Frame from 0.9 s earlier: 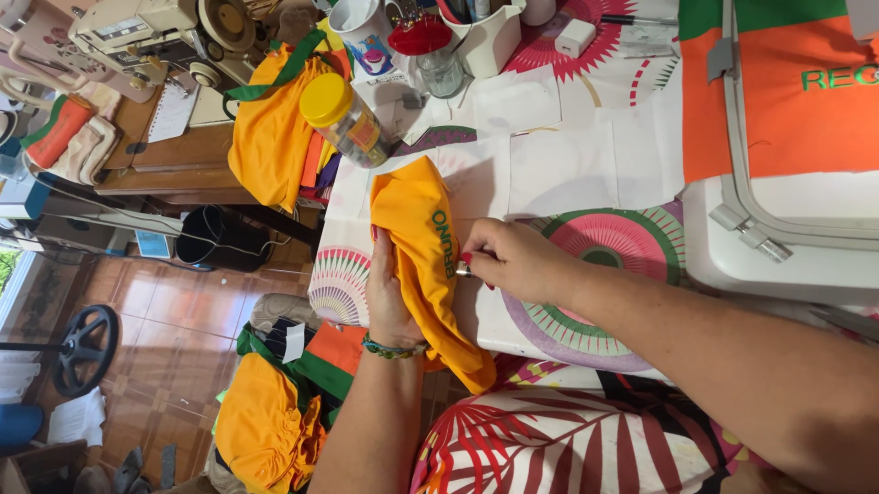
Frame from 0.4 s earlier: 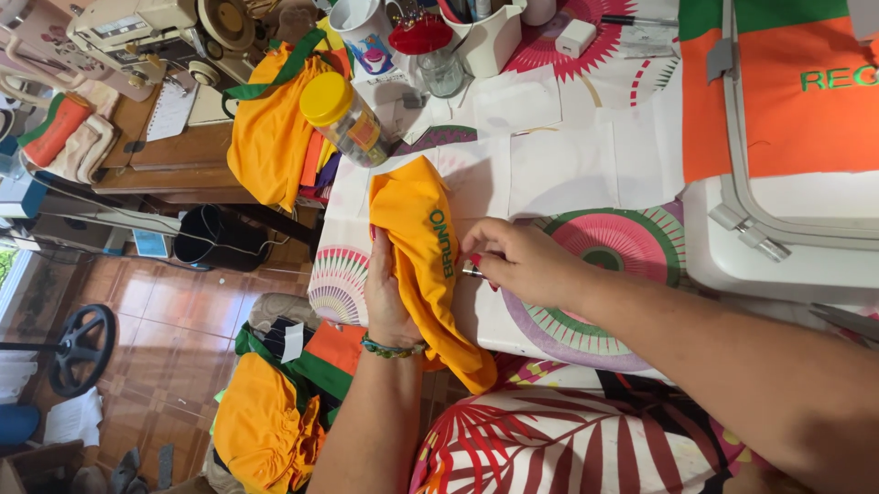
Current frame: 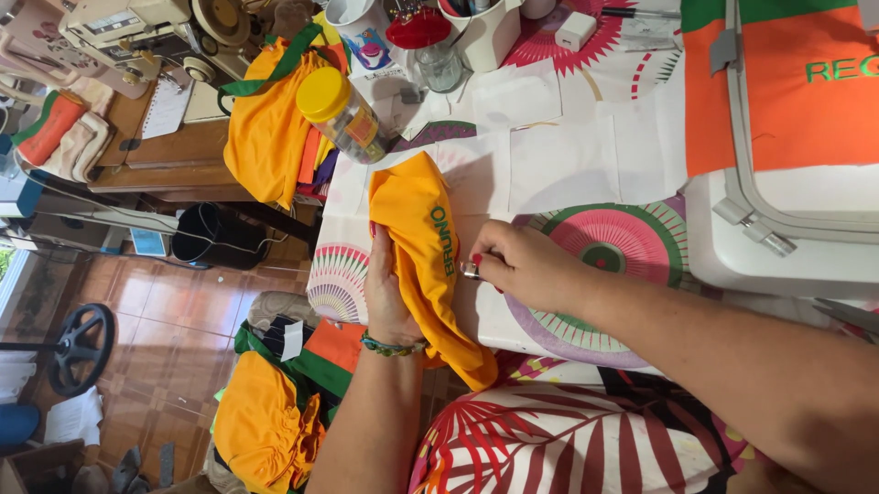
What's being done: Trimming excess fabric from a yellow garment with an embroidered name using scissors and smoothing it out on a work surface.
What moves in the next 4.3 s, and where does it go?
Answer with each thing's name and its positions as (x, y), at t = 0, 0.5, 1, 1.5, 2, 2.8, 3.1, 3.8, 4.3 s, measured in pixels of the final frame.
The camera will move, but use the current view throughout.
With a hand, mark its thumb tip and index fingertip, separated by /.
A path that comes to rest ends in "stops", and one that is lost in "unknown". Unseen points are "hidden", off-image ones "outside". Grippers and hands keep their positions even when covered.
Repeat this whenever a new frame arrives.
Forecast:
small lighter with metal tip: (471, 270) (466, 275) (467, 268) (470, 262) (471, 262) (465, 255) (466, 251) (482, 237) (480, 273)
right hand: (480, 265)/(476, 261) (473, 270)/(469, 263) (476, 263)/(470, 258) (483, 263)/(467, 247) (482, 257)/(475, 253) (471, 251)/(468, 245) (472, 243)/(468, 238) (490, 234)/(481, 223) (484, 283)/(479, 279)

